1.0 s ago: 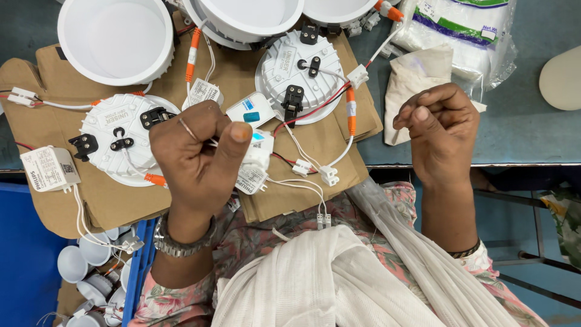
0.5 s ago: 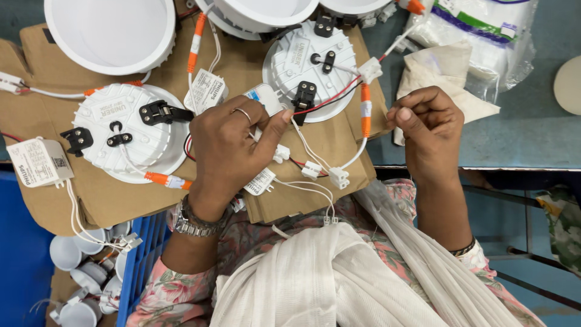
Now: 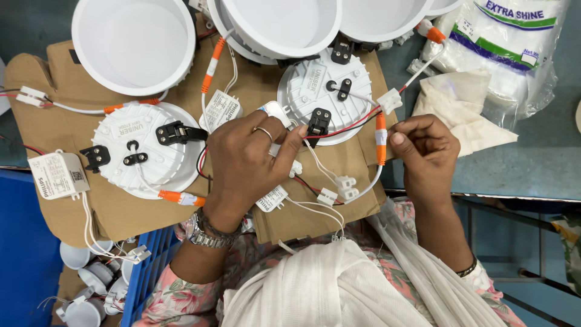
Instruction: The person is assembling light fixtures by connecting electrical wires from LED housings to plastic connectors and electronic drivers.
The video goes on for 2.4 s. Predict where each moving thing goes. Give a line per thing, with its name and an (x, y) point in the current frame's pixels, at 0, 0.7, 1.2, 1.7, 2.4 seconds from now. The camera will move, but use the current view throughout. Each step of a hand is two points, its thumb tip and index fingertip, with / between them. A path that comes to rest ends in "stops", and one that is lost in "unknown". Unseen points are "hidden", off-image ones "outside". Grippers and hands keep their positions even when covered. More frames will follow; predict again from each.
white round LED downlight housing: (282, 16) (282, 16) (282, 16) outside outside
left hand: (300, 127)/(278, 141) (301, 121)/(278, 134) (283, 127)/(263, 108) outside outside
right hand: (394, 135)/(399, 129) (387, 138)/(393, 133) (376, 142)/(381, 139) (379, 147)/(382, 144) outside

